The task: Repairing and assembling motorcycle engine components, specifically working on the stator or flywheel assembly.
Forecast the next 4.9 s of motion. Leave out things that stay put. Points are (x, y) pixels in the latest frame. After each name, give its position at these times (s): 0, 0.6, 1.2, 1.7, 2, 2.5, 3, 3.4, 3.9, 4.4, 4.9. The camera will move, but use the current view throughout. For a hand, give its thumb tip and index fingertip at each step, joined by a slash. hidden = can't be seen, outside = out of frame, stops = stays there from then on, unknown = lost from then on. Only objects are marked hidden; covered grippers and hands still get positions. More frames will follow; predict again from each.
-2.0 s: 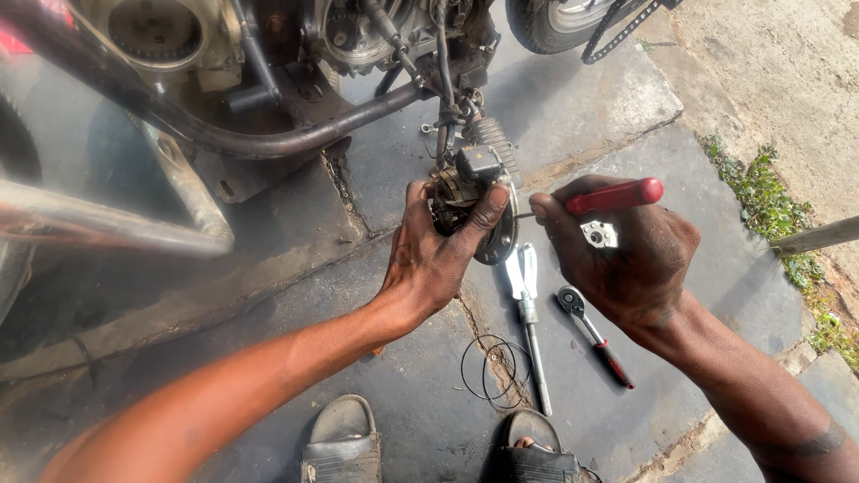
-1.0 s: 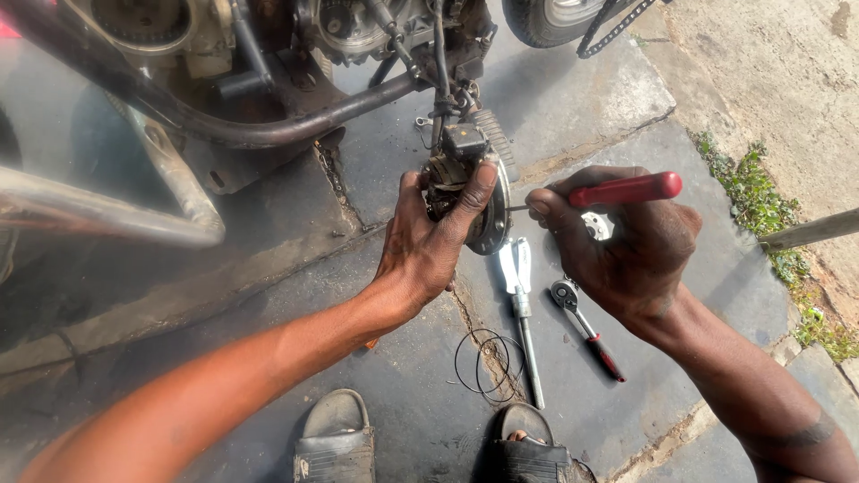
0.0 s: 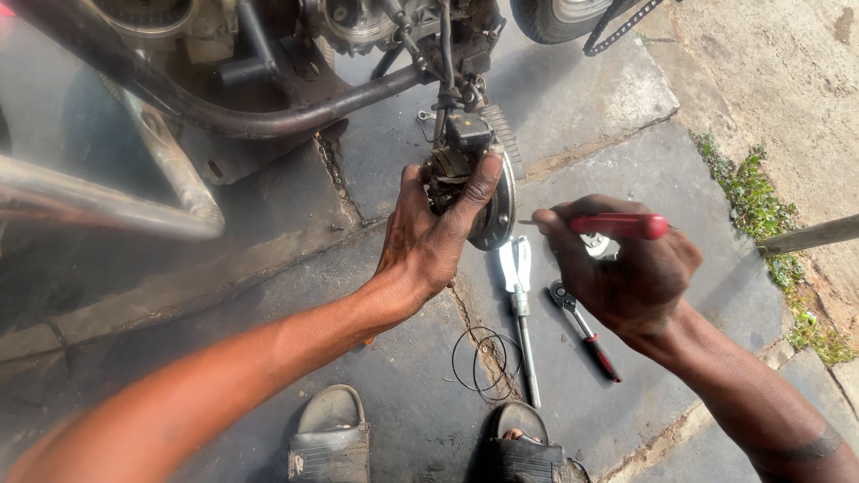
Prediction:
round metal stator plate assembly: (472, 185) (473, 186) (472, 185) (470, 182) (466, 180) (468, 181) (468, 182) (467, 180) (465, 178) (465, 173) (456, 169)
red-handled screwdriver: (596, 224) (588, 218) (581, 212) (568, 224) (618, 217) (585, 201) (572, 207) (564, 220) (543, 229) (532, 246) (552, 219)
left hand: (488, 183)/(454, 196) (488, 187)/(455, 198) (488, 186)/(457, 198) (482, 182)/(454, 195) (480, 175)/(453, 198) (481, 180)/(453, 195) (482, 181)/(456, 201) (478, 175)/(452, 194) (467, 170)/(448, 188) (461, 162)/(443, 174) (447, 152)/(433, 169)
right hand: (539, 223)/(571, 213) (534, 207)/(567, 201) (528, 210)/(562, 198) (524, 223)/(568, 207) (556, 207)/(592, 194) (530, 198)/(558, 189) (521, 204)/(552, 197) (518, 218)/(549, 207) (504, 232)/(532, 222) (495, 243)/(514, 232) (523, 221)/(533, 214)

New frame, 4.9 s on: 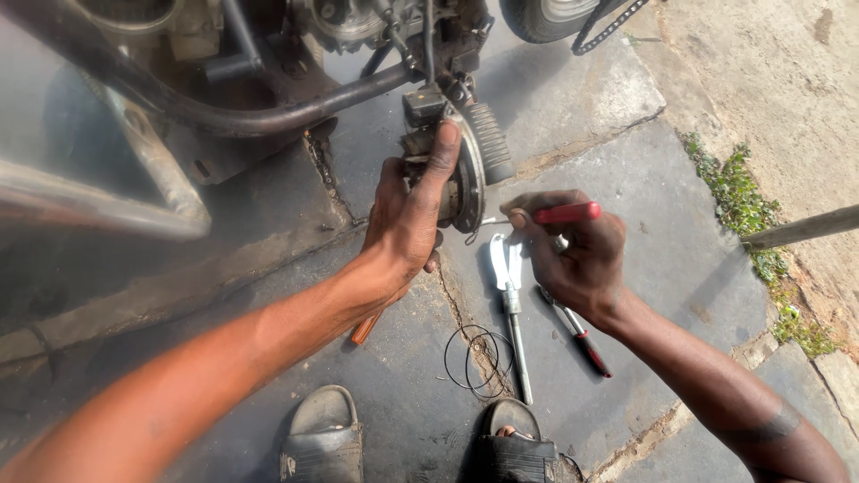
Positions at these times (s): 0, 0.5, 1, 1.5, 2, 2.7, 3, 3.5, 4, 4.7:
round metal stator plate assembly: (448, 168) (429, 166) (420, 168) (413, 161) (422, 168) (442, 188) (452, 188) (445, 177) (433, 168) (409, 165)
red-handled screwdriver: (544, 216) (489, 242) (482, 259) (469, 263) (458, 305) (575, 181) (555, 171) (531, 223) (544, 214) (574, 184)
left hand: (440, 150)/(425, 169) (450, 135)/(449, 185) (435, 137)/(431, 168) (427, 133)/(415, 159) (441, 142)/(428, 179) (453, 179)/(424, 193) (468, 178)/(427, 185) (445, 154)/(421, 160) (396, 126)/(447, 197) (362, 149)/(447, 198)
right hand: (516, 219)/(525, 211) (465, 248)/(469, 238) (459, 266)/(454, 258) (455, 274)/(449, 267) (471, 311)/(468, 303) (545, 211)/(547, 194) (523, 191)/(536, 174) (493, 242)/(511, 221) (506, 233)/(529, 210) (535, 196)/(546, 186)

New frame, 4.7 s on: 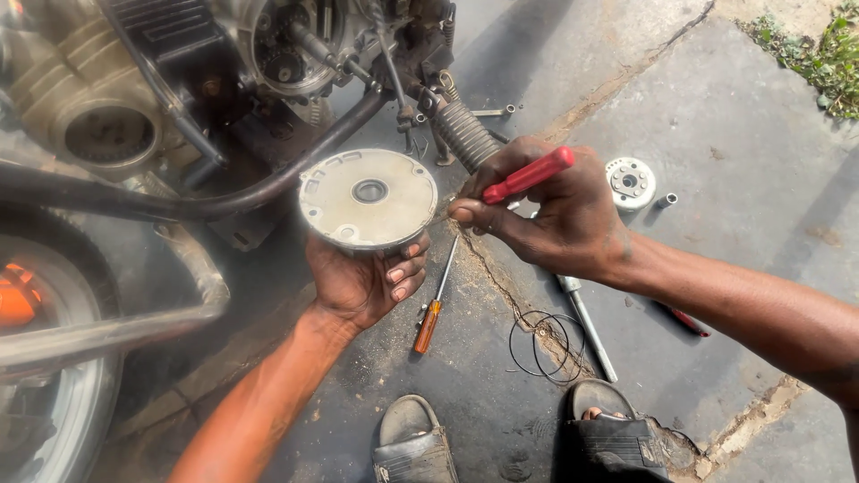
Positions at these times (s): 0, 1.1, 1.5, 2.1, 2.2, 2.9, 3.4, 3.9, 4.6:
round metal stator plate assembly: (368, 200) (343, 226) (348, 226) (345, 228) (345, 227) (355, 226) (345, 229) (347, 229) (358, 232)
red-handled screwdriver: (507, 188) (466, 151) (455, 154) (450, 154) (448, 157) (428, 173) (462, 172) (447, 173) (448, 168)
left hand: (317, 202)/(419, 217) (310, 238)/(387, 226) (322, 237)/(391, 237) (319, 238)/(383, 239) (321, 236)/(384, 240) (323, 238)/(395, 237) (314, 241)/(383, 237) (318, 241)/(389, 238) (332, 242)/(400, 243)
right hand: (466, 214)/(479, 198) (458, 150)/(444, 169) (450, 154)/(443, 173) (434, 155)/(433, 170) (434, 159)/(432, 173) (414, 187)/(409, 198) (442, 174)/(439, 182) (437, 171)/(432, 188) (437, 175)/(428, 185)

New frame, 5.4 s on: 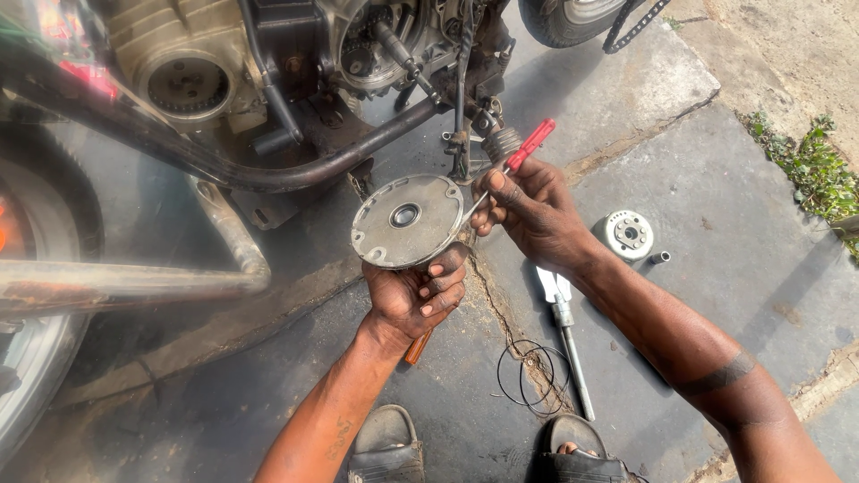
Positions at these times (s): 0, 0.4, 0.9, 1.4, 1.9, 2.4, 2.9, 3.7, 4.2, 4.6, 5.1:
red-handled screwdriver: (510, 169) (504, 176) (534, 177) (519, 178) (514, 180) (499, 186) (515, 252) (476, 298) (478, 295) (480, 299) (490, 279)
left hand: (377, 226)/(445, 246) (380, 225)/(444, 244) (377, 223)/(437, 237) (377, 224)/(437, 237) (377, 223)/(439, 239) (372, 227)/(443, 238) (385, 226)/(434, 243) (363, 225)/(430, 237) (370, 229)/(438, 238) stops
right hand: (499, 179)/(481, 183) (497, 186)/(481, 188) (515, 190)/(506, 194) (506, 189)/(495, 191) (504, 186)/(492, 195) (486, 202)/(472, 205) (476, 242)/(501, 243) (452, 282)/(457, 266) (461, 275)/(456, 253) (450, 272)/(455, 261) (452, 250)/(463, 242)

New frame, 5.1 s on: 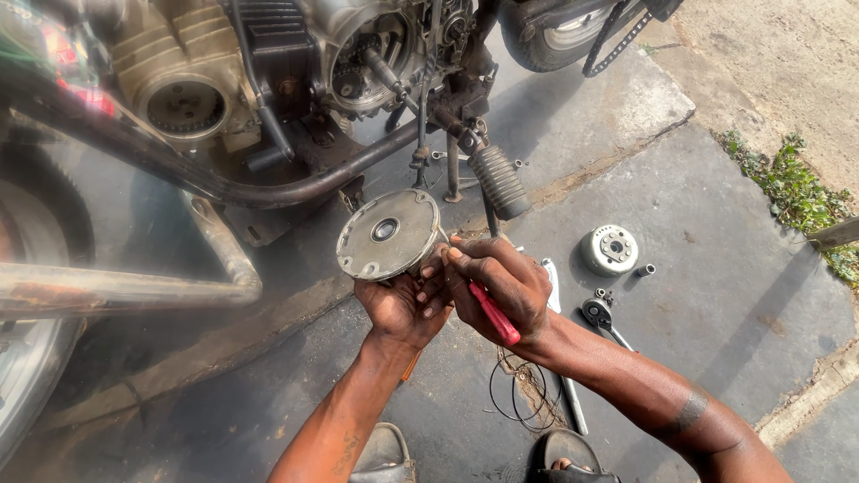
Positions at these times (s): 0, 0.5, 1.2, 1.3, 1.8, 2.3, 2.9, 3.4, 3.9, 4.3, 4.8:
round metal stator plate assembly: (388, 235) (386, 230) (402, 245) (420, 252) (487, 248) (513, 252) (507, 259) (509, 259) stops
red-handled screwdriver: (478, 291) (504, 226) (512, 230) (504, 239) (538, 244) (622, 235) (574, 297) (577, 298) (580, 294) (583, 304) (583, 293)
left hand: (365, 246)/(426, 260) (371, 240)/(417, 246) (373, 255)/(447, 248) (392, 265)/(451, 262) (511, 308)/(445, 186) (546, 273)/(486, 195) (550, 277)/(490, 208) (559, 277)/(491, 208) (558, 271)/(488, 209) (563, 272)/(494, 209) (569, 281)/(492, 211)
right hand: (442, 264)/(452, 256) (472, 216)/(471, 212) (494, 210)/(471, 222) (469, 246)/(462, 249) (505, 251)/(514, 243) (652, 277)/(604, 196) (572, 313)/(546, 278) (582, 318)/(555, 283) (582, 313)/(554, 272) (585, 321)/(557, 281) (576, 309)/(556, 275)

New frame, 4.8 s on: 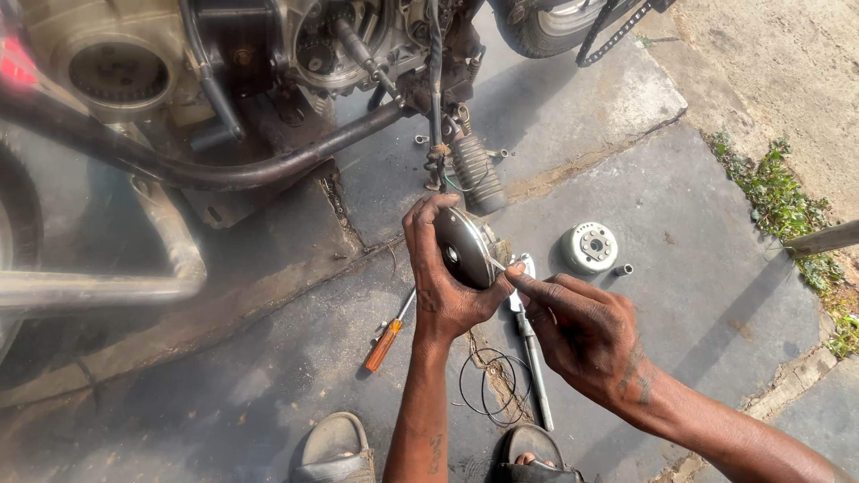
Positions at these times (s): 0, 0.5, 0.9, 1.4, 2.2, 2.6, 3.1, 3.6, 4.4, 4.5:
red-handled screwdriver: (537, 291) (537, 292) (539, 291) (535, 285) (538, 289) (538, 286) (530, 287) (514, 273) (543, 260) (552, 251)
left hand: (522, 278)/(450, 198) (510, 278)/(449, 197) (483, 275)/(451, 200) (490, 273)/(450, 200) (481, 258)/(456, 201) (498, 274)/(455, 198) (489, 286)/(457, 204) (510, 281)/(461, 201) stops
right hand: (528, 307)/(509, 271) (528, 305)/(511, 274) (528, 304)/(510, 272) (528, 303)/(507, 264) (529, 310)/(506, 265) (529, 304)/(508, 267) (514, 297)/(498, 275) (502, 284)/(484, 260) (502, 270)/(499, 263) (506, 255)/(502, 247)

